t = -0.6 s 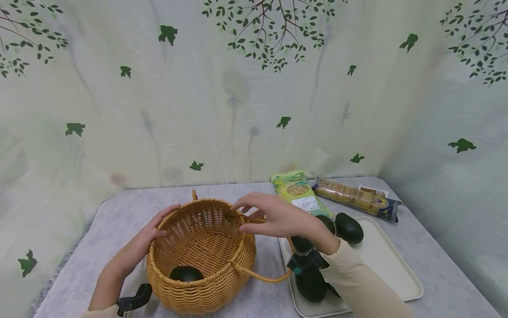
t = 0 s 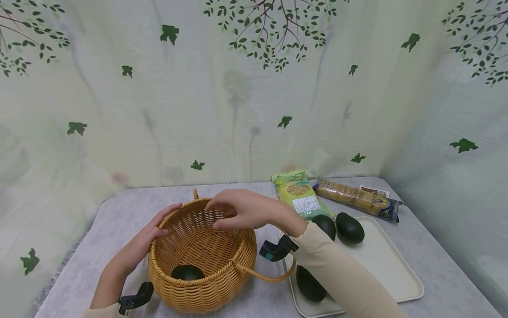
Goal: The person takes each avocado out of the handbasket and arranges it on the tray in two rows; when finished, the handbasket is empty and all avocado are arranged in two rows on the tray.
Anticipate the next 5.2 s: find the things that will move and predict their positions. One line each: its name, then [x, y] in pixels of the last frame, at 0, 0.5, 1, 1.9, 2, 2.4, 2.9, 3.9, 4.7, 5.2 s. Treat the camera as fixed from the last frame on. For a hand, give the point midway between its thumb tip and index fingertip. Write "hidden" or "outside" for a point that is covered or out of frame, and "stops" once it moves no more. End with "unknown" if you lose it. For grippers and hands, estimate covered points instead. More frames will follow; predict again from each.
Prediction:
dark green avocado: [187, 274] [187, 274] [187, 274] [187, 274] [187, 274] [188, 274] [191, 272] [205, 253] stops
right hand: [204, 220] [188, 227] [173, 241] [174, 250] [175, 253] [183, 260] [193, 248] [184, 241] [185, 254] [181, 251]

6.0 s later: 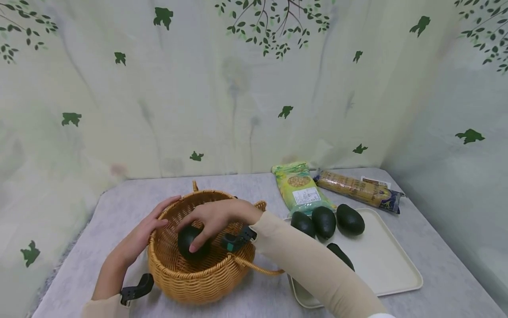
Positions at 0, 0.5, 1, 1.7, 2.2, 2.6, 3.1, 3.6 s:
dark green avocado: [194, 243] [195, 238] [204, 230] [219, 224] [250, 218] [278, 219] [318, 217] [347, 223]
right hand: [176, 239] [178, 235] [188, 226] [207, 217] [239, 212] [268, 212] [309, 210] [337, 218]

